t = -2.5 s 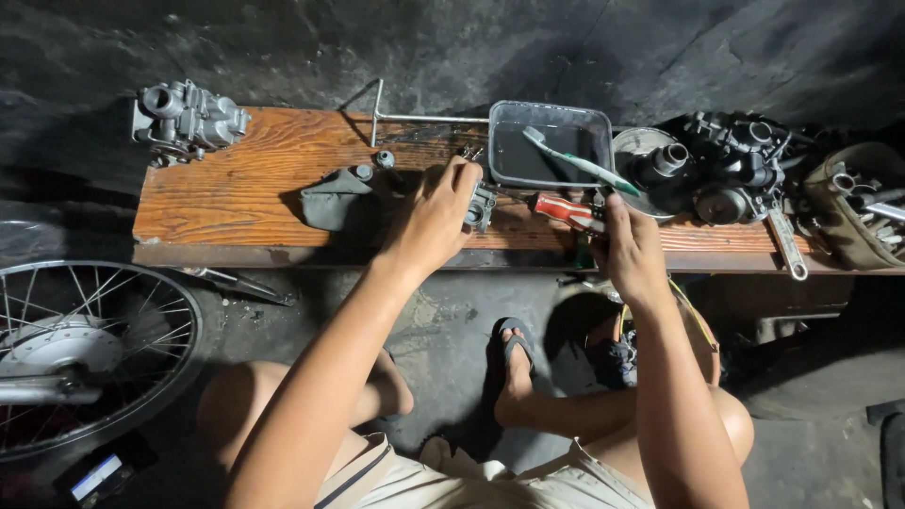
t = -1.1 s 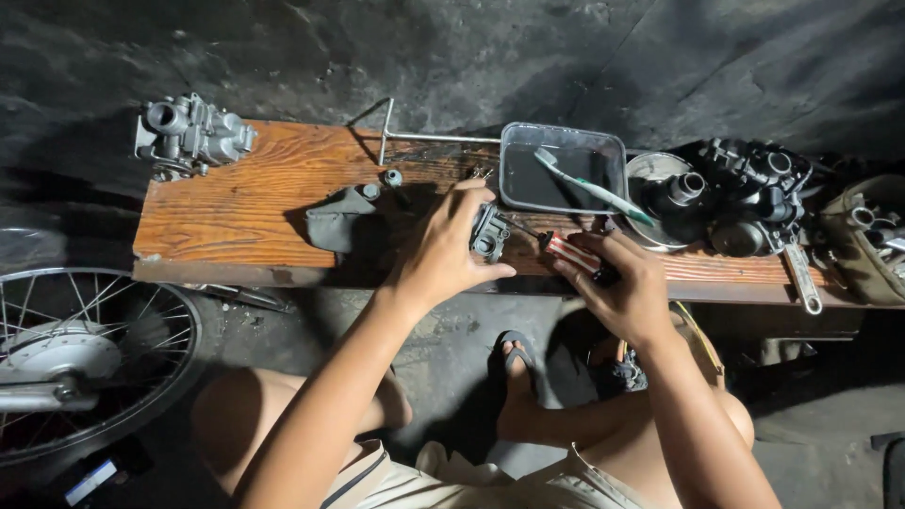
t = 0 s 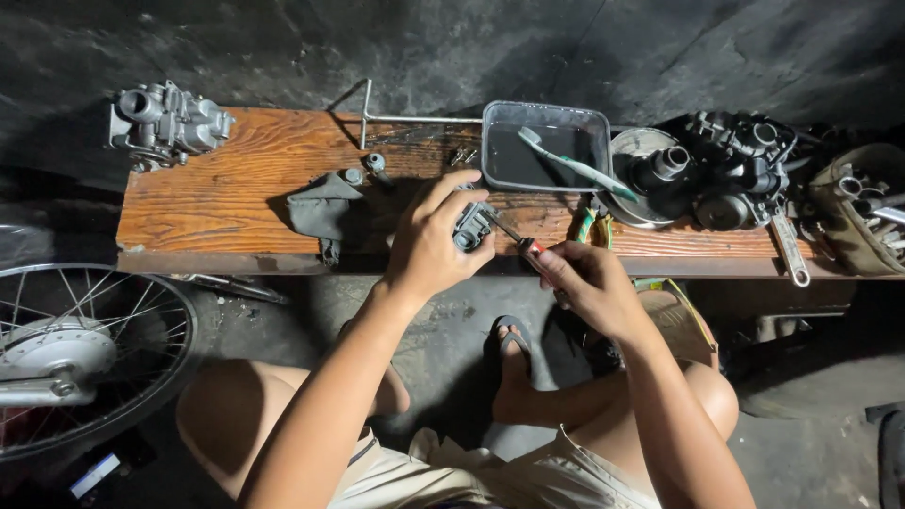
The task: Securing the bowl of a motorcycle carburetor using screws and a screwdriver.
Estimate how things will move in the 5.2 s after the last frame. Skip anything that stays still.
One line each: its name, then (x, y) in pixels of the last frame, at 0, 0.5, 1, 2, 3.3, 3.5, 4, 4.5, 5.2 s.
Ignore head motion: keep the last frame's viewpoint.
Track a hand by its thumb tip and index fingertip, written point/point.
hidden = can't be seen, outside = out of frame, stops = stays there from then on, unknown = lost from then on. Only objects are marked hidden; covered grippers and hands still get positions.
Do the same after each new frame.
left hand: (491, 236)/(486, 198) (484, 243)/(486, 207) (480, 250)/(482, 214) (482, 243)/(471, 209) (485, 240)/(475, 196) (487, 238)/(475, 195) (487, 238)/(477, 191) (486, 242)/(483, 182) (489, 238)/(481, 180)
right hand: (541, 253)/(539, 273) (535, 265)/(536, 253) (522, 290)/(536, 275) (521, 270)/(526, 268) (517, 275)/(538, 255) (523, 263)/(529, 259) (518, 263)/(524, 270) (539, 250)/(528, 275) (590, 262)/(593, 248)

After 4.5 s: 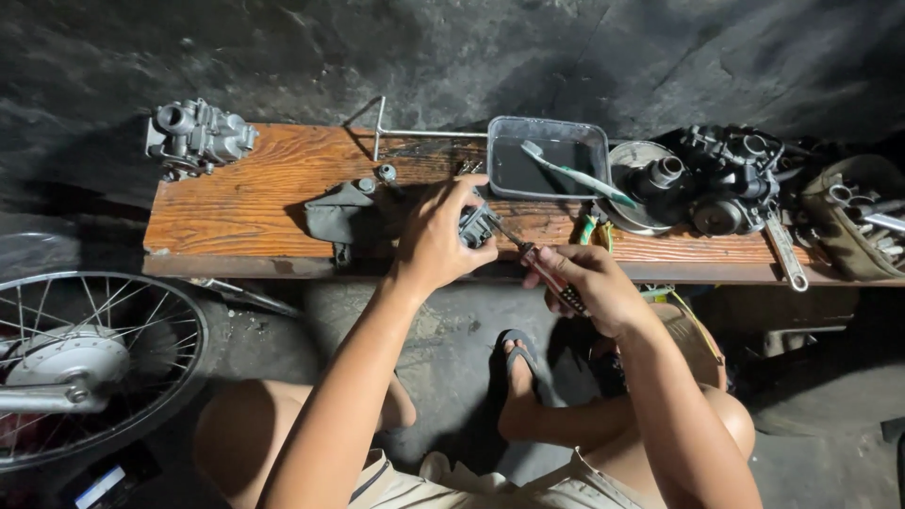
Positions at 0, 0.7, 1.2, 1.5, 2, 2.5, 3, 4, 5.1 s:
small gray metal carburetor with round bowl: (472, 228) (472, 222) (464, 215) (462, 214) (466, 220) (461, 224) (450, 214) (471, 212) (484, 225)
screwdriver with red and white striped handle: (536, 260) (549, 246) (537, 248) (530, 251) (533, 260) (527, 263) (551, 243) (532, 232) (558, 251)
left hand: (490, 244)/(487, 187) (493, 240)/(485, 185) (487, 235)/(477, 179) (484, 235)/(471, 177) (486, 241)/(471, 207) (479, 247)/(468, 208) (469, 231)/(451, 193) (494, 235)/(448, 163) (495, 247)/(497, 204)
right hand: (540, 249)/(530, 274) (590, 262)/(592, 250) (578, 274)/(581, 257) (579, 266)/(562, 282) (563, 260)/(545, 278) (530, 282)/(533, 257) (567, 259)/(548, 252) (514, 232)/(511, 250) (543, 256)/(558, 242)

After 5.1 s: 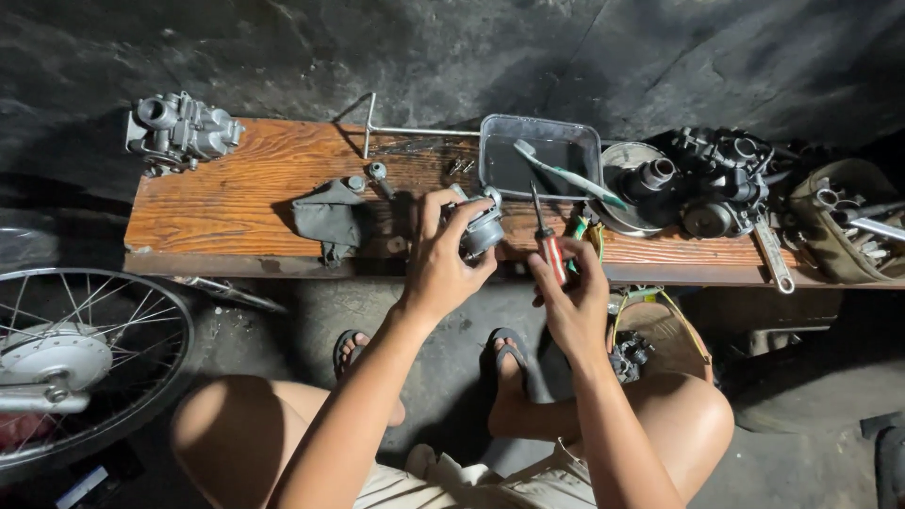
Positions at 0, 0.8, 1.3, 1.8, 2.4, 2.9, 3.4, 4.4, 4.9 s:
screwdriver with red and white striped handle: (550, 252) (535, 289) (532, 289) (529, 290) (530, 290) (536, 285) (533, 290) stops
right hand: (535, 257)/(551, 243) (527, 298)/(526, 286) (524, 295)/(523, 283) (523, 290)/(513, 293) (524, 292)/(515, 295) (530, 286)/(535, 288) (536, 292)/(526, 290) (525, 309)/(535, 297) (538, 287)/(512, 287)

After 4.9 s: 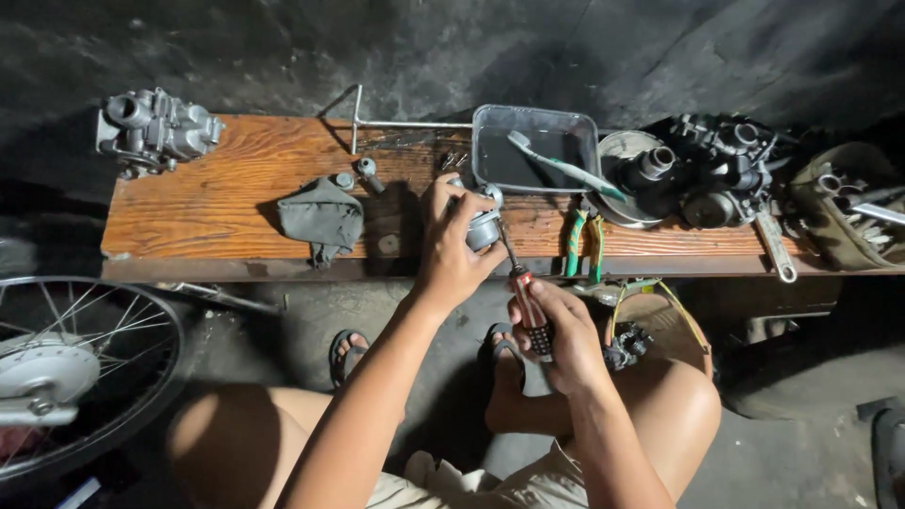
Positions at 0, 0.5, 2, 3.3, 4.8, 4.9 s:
right hand: (536, 283)/(508, 283) (530, 280)/(514, 285) (511, 281)/(503, 300) (520, 310)/(540, 282) (543, 317)/(527, 313) (553, 309)/(512, 312)

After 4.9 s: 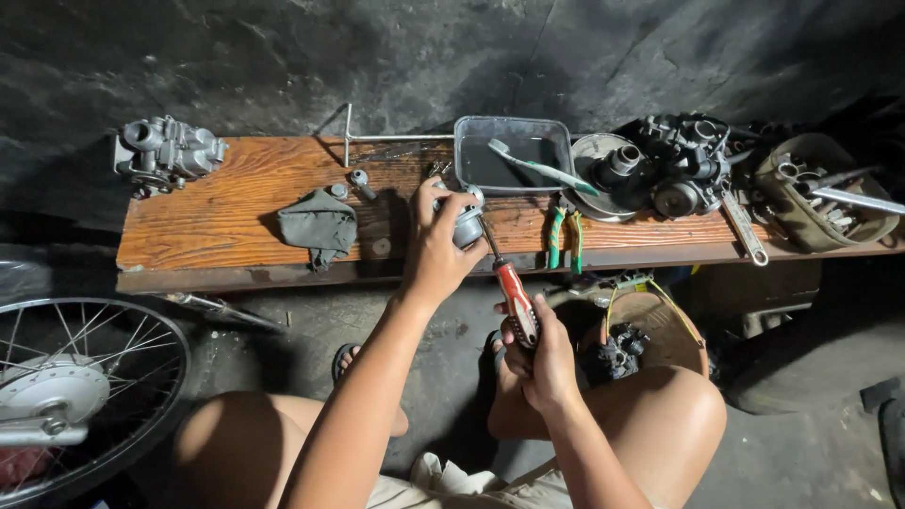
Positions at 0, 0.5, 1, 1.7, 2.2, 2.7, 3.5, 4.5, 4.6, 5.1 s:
right hand: (536, 297)/(500, 303) (512, 285)/(508, 290) (513, 287)/(509, 290) (521, 271)/(501, 284) (522, 274)/(504, 293) (509, 279)/(518, 264) (512, 278)/(512, 268) (521, 269)/(499, 286) (505, 285)/(510, 280) (527, 266)/(494, 278)

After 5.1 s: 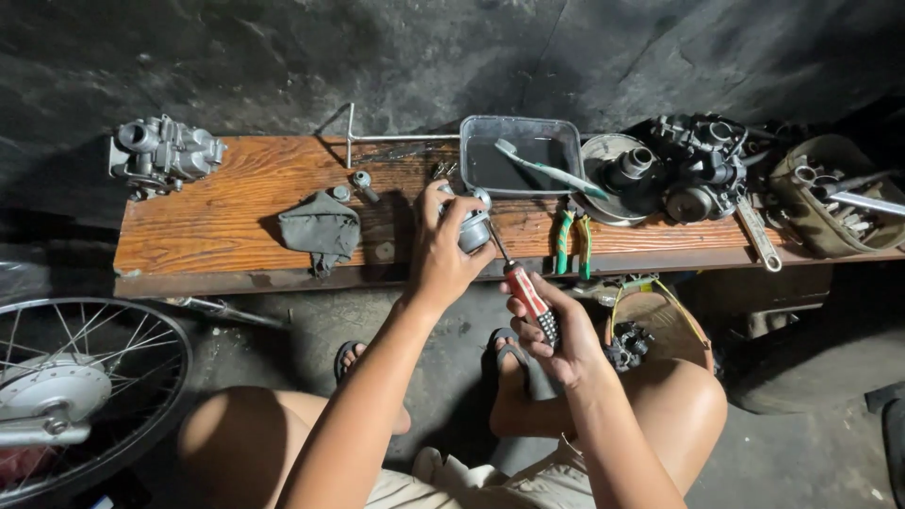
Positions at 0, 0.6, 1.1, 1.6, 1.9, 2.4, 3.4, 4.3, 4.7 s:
small gray metal carburetor with round bowl: (468, 222) (468, 221) (466, 220) (465, 221) (466, 222) (469, 224) (342, 226) (267, 243) (313, 220)
screwdriver with red and white striped handle: (522, 286) (519, 283) (513, 274) (516, 281) (518, 283) (518, 289) (496, 224) (481, 228) (481, 228)
gray cloth rag: (320, 229) (320, 229) (320, 229) (320, 229) (320, 229) (320, 229) hidden (330, 236) (301, 219)
left hand: (486, 242)/(480, 212) (484, 240)/(480, 209) (484, 240)/(480, 209) (484, 241)/(480, 210) (483, 241)/(480, 210) (487, 241)/(483, 208) (282, 208)/(312, 202) (197, 238)/(231, 228) (278, 227)/(282, 236)
right hand: (537, 273)/(502, 284) (530, 272)/(511, 295) (506, 279)/(507, 273) (526, 267)/(496, 283) (530, 265)/(495, 277) (519, 270)/(503, 289) (488, 237)/(485, 221) (320, 234)/(316, 224) (329, 232)/(328, 215)

